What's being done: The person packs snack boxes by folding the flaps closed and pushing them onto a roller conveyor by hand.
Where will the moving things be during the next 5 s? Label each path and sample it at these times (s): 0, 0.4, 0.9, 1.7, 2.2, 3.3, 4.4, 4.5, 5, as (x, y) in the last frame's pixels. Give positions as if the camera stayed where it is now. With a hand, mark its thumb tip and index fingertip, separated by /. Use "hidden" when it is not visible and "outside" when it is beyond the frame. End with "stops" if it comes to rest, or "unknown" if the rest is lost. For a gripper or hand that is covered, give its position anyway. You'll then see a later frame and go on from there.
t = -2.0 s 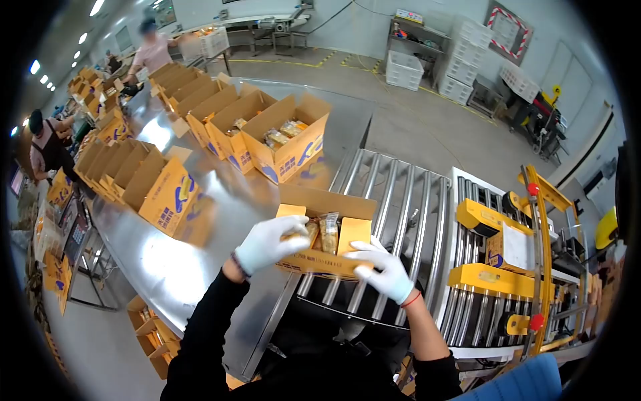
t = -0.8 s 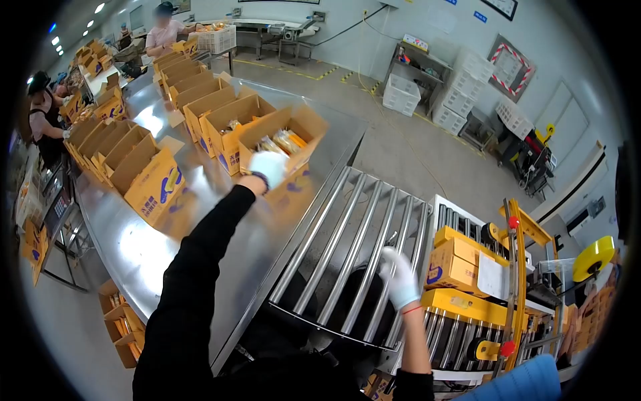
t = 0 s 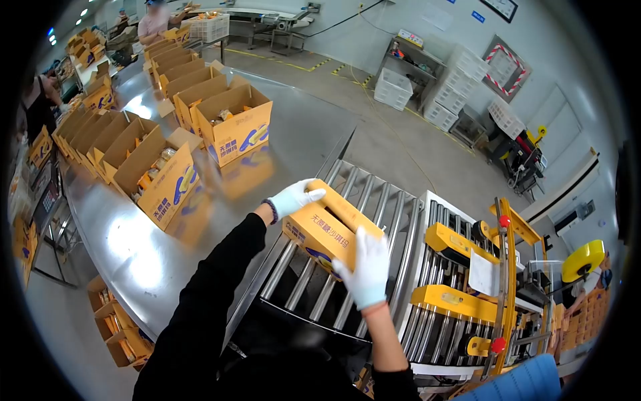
orange cardboard snack box: (330, 229) (428, 257) (455, 273) hidden hidden hidden hidden hidden hidden
orange cardboard snack box: (160, 177) (160, 177) (153, 196) (282, 254) (431, 253) hidden hidden hidden hidden
orange cardboard snack box: (235, 123) (235, 123) (235, 123) (235, 123) (235, 123) (346, 231) (464, 276) (464, 276) hidden
orange cardboard snack box: (201, 101) (201, 101) (201, 101) (201, 101) (201, 101) (201, 101) (241, 139) (254, 170) (335, 239)
left hand: (323, 187)/(315, 175) (385, 268)/(382, 260) (175, 210)/(172, 214) (279, 228)/(265, 216) (397, 254)/(389, 243) (347, 206)/(333, 199) (245, 157)/(241, 154) (279, 172)/(275, 168) (322, 213)/(311, 207)
right hand: (342, 259)/(366, 226) (398, 255)/(413, 230) (353, 275)/(353, 259) (321, 258)/(336, 217) (391, 253)/(408, 228) (353, 252)/(369, 226) (390, 270)/(412, 245) (343, 281)/(367, 246) (340, 259)/(341, 245)

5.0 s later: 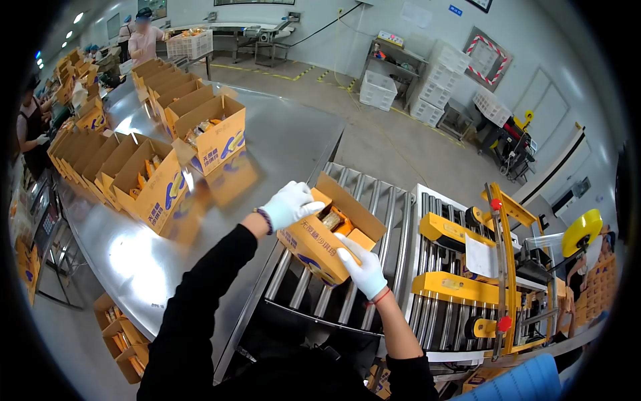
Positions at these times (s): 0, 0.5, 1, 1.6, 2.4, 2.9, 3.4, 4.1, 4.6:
orange cardboard snack box: (330, 231) (353, 232) (439, 249) (467, 259) hidden hidden hidden hidden hidden
orange cardboard snack box: (152, 185) (152, 185) (146, 185) (291, 244) (346, 232) (442, 236) (463, 253) hidden hidden
orange cardboard snack box: (212, 133) (212, 133) (212, 133) (212, 133) (212, 133) (223, 126) (333, 222) (380, 235) (377, 241)
left hand: (317, 211)/(307, 208) (341, 209)/(336, 200) (186, 192)/(181, 182) (252, 233)/(252, 221) (331, 210)/(324, 201) (235, 138)/(232, 130) (295, 175)/(281, 151) (364, 241)/(362, 227) (355, 228)/(338, 206)
right hand: (338, 252)/(338, 239) (357, 270)/(375, 232) (415, 252)/(416, 237) (301, 292)/(299, 262) (358, 270)/(376, 231) (416, 249)/(413, 237) (331, 289)/(361, 260) (401, 256)/(400, 251) (389, 261)/(409, 225)

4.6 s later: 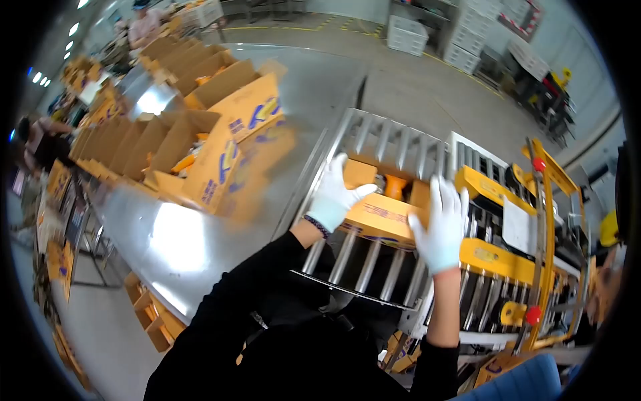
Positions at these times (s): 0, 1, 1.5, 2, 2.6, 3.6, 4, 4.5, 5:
orange cardboard snack box: (386, 204) (493, 239) hidden hidden hidden hidden hidden hidden hidden
orange cardboard snack box: (195, 161) (218, 170) (312, 192) (332, 195) (485, 213) hidden hidden hidden hidden
orange cardboard snack box: (240, 102) (240, 102) (240, 102) (240, 102) (249, 114) (334, 197) (450, 206) (487, 224) hidden
orange cardboard snack box: (150, 152) (150, 152) (150, 152) (150, 152) (150, 152) (150, 152) (150, 152) (162, 165) (230, 207)
left hand: (372, 183)/(352, 157) (245, 170)/(241, 174) (301, 177)/(292, 175) (310, 155)/(318, 160) (259, 118)/(253, 108) (332, 155)/(314, 141) (423, 199)/(417, 197) (192, 179)/(188, 179) (264, 197)/(266, 193)
right hand: (412, 224)/(436, 182) (341, 248)/(350, 211) (338, 239)/(334, 209) (342, 242)/(360, 197) (445, 210)/(446, 192) (363, 221)/(388, 177) (415, 214)/(438, 176) (397, 211)/(406, 184) (306, 237)/(303, 213)

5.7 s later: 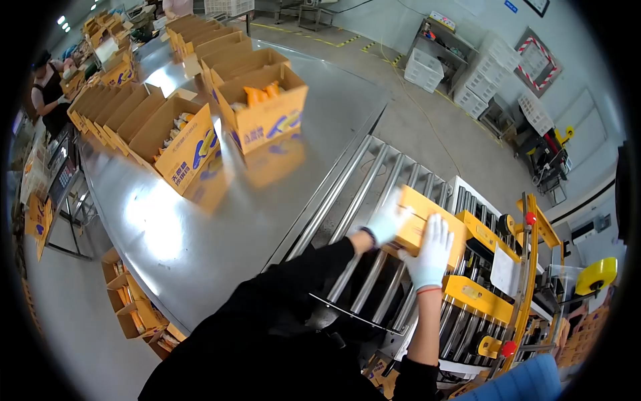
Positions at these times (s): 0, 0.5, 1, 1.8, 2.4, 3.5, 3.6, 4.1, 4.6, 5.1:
orange cardboard snack box: (429, 229) (481, 259) (497, 278) hidden hidden hidden hidden hidden hidden hidden
orange cardboard snack box: (263, 106) (263, 106) (350, 198) (394, 216) (482, 260) hidden hidden hidden hidden hidden
orange cardboard snack box: (176, 142) (176, 142) (176, 142) (176, 142) (189, 147) (321, 231) (352, 225) (473, 247) (494, 268) hidden
orange cardboard snack box: (243, 70) (243, 70) (243, 70) (243, 70) (243, 70) (243, 70) (243, 70) (243, 70) (327, 181) (353, 211)
left hand: (407, 212)/(400, 197) (223, 146)/(211, 127) (340, 159)/(334, 146) (379, 187)/(374, 179) (189, 148)/(181, 149) (295, 201)/(291, 189) (334, 198)/(329, 186) (331, 130)/(325, 112) (288, 203)/(290, 194) (336, 191)/(328, 177)
right hand: (403, 253)/(431, 217) (436, 251)/(438, 236) (342, 270)/(375, 228) (390, 256)/(415, 221) (433, 250)/(439, 230) (340, 277)/(351, 241) (367, 274)/(383, 236) (444, 243)/(451, 225) (362, 243)/(387, 207) (374, 225)/(395, 186)

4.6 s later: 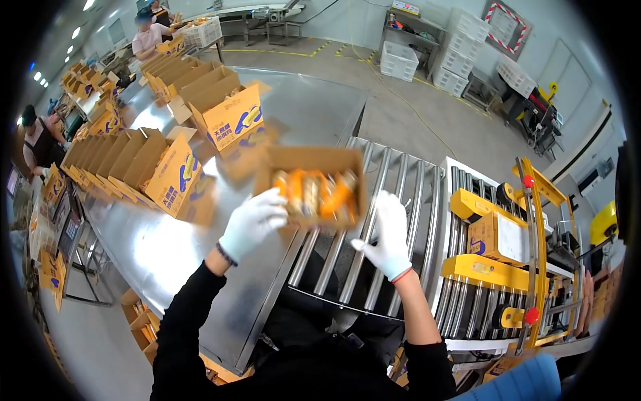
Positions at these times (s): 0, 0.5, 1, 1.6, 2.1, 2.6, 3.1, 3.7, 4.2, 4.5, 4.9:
orange cardboard snack box: (311, 188) (341, 212) (442, 216) (485, 239) hidden hidden hidden hidden hidden hidden hidden
orange cardboard snack box: (166, 173) (166, 173) (166, 173) (174, 174) (294, 234) (319, 228) (455, 214) (493, 228) hidden hidden hidden
orange cardboard snack box: (226, 111) (226, 111) (226, 111) (226, 111) (226, 111) (226, 111) (226, 111) (260, 135) (358, 210) (358, 209) (383, 207)
left hand: (281, 216)/(282, 208) (325, 197)/(315, 185) (413, 216)/(406, 204) (193, 196)/(190, 202) (290, 241)/(290, 233) (295, 206)/(293, 198) (357, 201)/(352, 185) (277, 142)/(269, 145) (320, 209)/(324, 189) (339, 207)/(335, 180) (351, 181)/(350, 177)
right hand: (359, 241)/(375, 202) (366, 222)/(377, 180) (411, 236)/(434, 198) (375, 248)/(372, 233) (339, 264)/(337, 242) (339, 270)/(346, 230) (437, 225)/(444, 203) (355, 267)/(359, 238) (355, 255)/(354, 237) (361, 234)/(380, 183) (380, 256)/(397, 213)

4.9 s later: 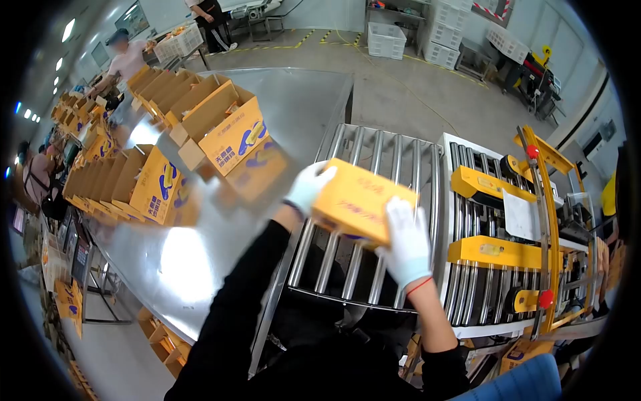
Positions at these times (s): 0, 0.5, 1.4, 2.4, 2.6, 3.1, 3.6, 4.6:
orange cardboard snack box: (365, 203) (483, 203) hidden hidden hidden hidden hidden hidden
orange cardboard snack box: (226, 129) (228, 122) (323, 216) (461, 205) (475, 213) (506, 228) hidden hidden
orange cardboard snack box: (149, 184) (149, 184) (149, 184) (149, 184) (147, 185) (285, 220) (298, 222) (487, 204)
orange cardboard snack box: (196, 103) (196, 103) (196, 103) (196, 103) (196, 103) (196, 103) (196, 103) (240, 128)
left hand: (339, 173)/(339, 167) (249, 130)/(244, 118) (307, 210)/(296, 187) (215, 176)/(209, 170) (139, 193)/(132, 189) (223, 210)/(214, 189) (277, 208)/(261, 196) (234, 140)/(229, 140)
right hand: (378, 248)/(390, 202) (447, 206)/(442, 193) (346, 233)/(344, 209) (449, 207)/(451, 184) (443, 222)/(437, 208) (321, 281)/(313, 241) (317, 234)/(317, 185) (451, 218)/(454, 195)

